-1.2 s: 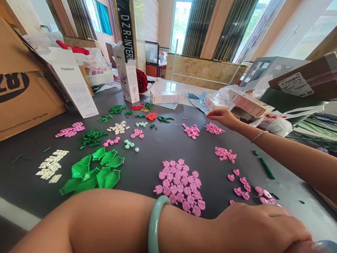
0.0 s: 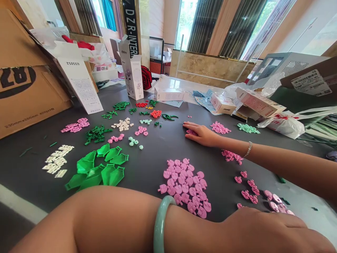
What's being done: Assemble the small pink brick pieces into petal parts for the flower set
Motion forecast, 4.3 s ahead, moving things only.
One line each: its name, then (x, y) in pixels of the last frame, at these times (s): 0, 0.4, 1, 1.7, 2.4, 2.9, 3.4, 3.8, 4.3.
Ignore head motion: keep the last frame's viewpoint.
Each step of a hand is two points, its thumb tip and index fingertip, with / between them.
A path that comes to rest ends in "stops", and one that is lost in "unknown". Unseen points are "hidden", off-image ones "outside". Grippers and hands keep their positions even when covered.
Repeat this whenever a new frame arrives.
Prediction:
pile of round pink petal pieces: (191, 132) (186, 142) (194, 146) stops
pile of tiny pink bricks: (220, 128) (220, 128) (220, 128) (220, 128) (218, 128) (213, 125) (205, 127) (201, 128) (197, 131)
tiny pink stud piece: (190, 117) (190, 117) (190, 117) (204, 123) hidden hidden hidden hidden hidden
right hand: (185, 137)/(180, 127) (185, 147)/(177, 139) (189, 129)/(181, 123) (205, 123)/(202, 123) (213, 125)/(214, 123) (207, 127)/(206, 125) (203, 131)/(197, 124) (200, 133)/(194, 127) (198, 136)/(190, 129)

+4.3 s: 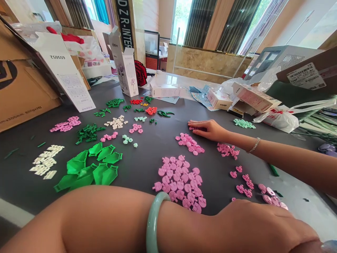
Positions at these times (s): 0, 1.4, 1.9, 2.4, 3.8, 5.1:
pile of tiny pink bricks: (193, 127) (200, 129) stops
left hand: (309, 252)/outside outside outside outside (285, 224)/(258, 208) (284, 185)/(282, 211)
right hand: (194, 132)/(186, 126) (249, 154)/(237, 151) (247, 162)/(237, 159) (235, 205)/(233, 168) (219, 137)/(212, 139) (299, 200)/(306, 200)

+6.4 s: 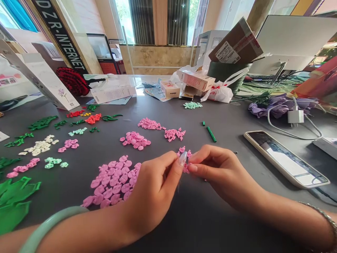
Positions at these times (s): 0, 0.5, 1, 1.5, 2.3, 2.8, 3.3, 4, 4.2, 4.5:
pink petal part: (186, 167) (186, 170) (187, 170) (182, 168) (184, 174) (184, 175) (181, 166) (185, 171) stops
right hand: (188, 171)/(195, 168) (185, 170)/(191, 170) (186, 169)/(193, 170) (186, 163)/(186, 163) (182, 173)/(183, 172) (180, 175)/(182, 179) (185, 168)/(184, 167) (184, 177)/(184, 172) (187, 176)/(185, 175) (187, 176)/(189, 184)

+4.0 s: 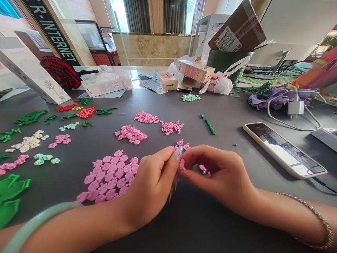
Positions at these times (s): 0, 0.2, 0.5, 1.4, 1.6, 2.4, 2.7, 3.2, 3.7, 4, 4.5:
pink petal part: (182, 164) (182, 165) (182, 166) (181, 165) (181, 167) hidden hidden (182, 175) (187, 172) (187, 166) (189, 166)
tiny pink connector piece: hidden hidden hidden hidden hidden hidden hidden hidden hidden (158, 122) (168, 116)
left hand: (179, 153)/(175, 177) (180, 157)/(174, 179) (181, 158)/(174, 180) (177, 156)/(175, 178) (177, 158)/(173, 181) (182, 159)/(177, 182) (182, 166)/(170, 187) (196, 178)/(180, 175) (198, 179)/(198, 179) (191, 171)/(197, 164) (195, 172)/(192, 162)
right hand: (181, 171)/(181, 165) (184, 169)/(182, 169) (184, 170)/(186, 177) (183, 166)/(185, 164) (181, 168)/(186, 167) (181, 171)/(189, 169) (183, 141)/(181, 145) (162, 122)/(161, 121) (162, 121)/(160, 123) (162, 120)/(159, 124) (173, 119)/(170, 121)

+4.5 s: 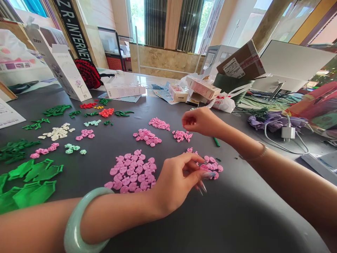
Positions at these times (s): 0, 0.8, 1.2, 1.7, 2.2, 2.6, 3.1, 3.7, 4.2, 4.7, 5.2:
pink petal part: (204, 168) (195, 154) (199, 156) (201, 158) (199, 157) (199, 159) (200, 158) (200, 160) stops
tiny pink connector piece: (184, 125) (196, 143) (206, 155) (204, 154) (202, 155) (201, 155) hidden hidden hidden hidden hidden
left hand: (210, 173)/(206, 165) (202, 158)/(198, 154) (204, 159)/(200, 162) (203, 154)/(199, 168) (201, 154)/(197, 167) (200, 152)/(196, 167) (201, 154)/(196, 169) (204, 158)/(196, 171) (204, 158)/(197, 173) (204, 159)/(198, 175) (205, 160)/(198, 176)
right hand: (188, 128)/(185, 130) (202, 164)/(201, 170) (210, 156)/(210, 161) (209, 156)/(207, 162) (207, 159)/(203, 164) (206, 160)/(201, 163) (205, 162)/(202, 167) (204, 166)/(201, 169) (204, 167)/(201, 171) (204, 168)/(202, 173) (204, 168)/(202, 174)

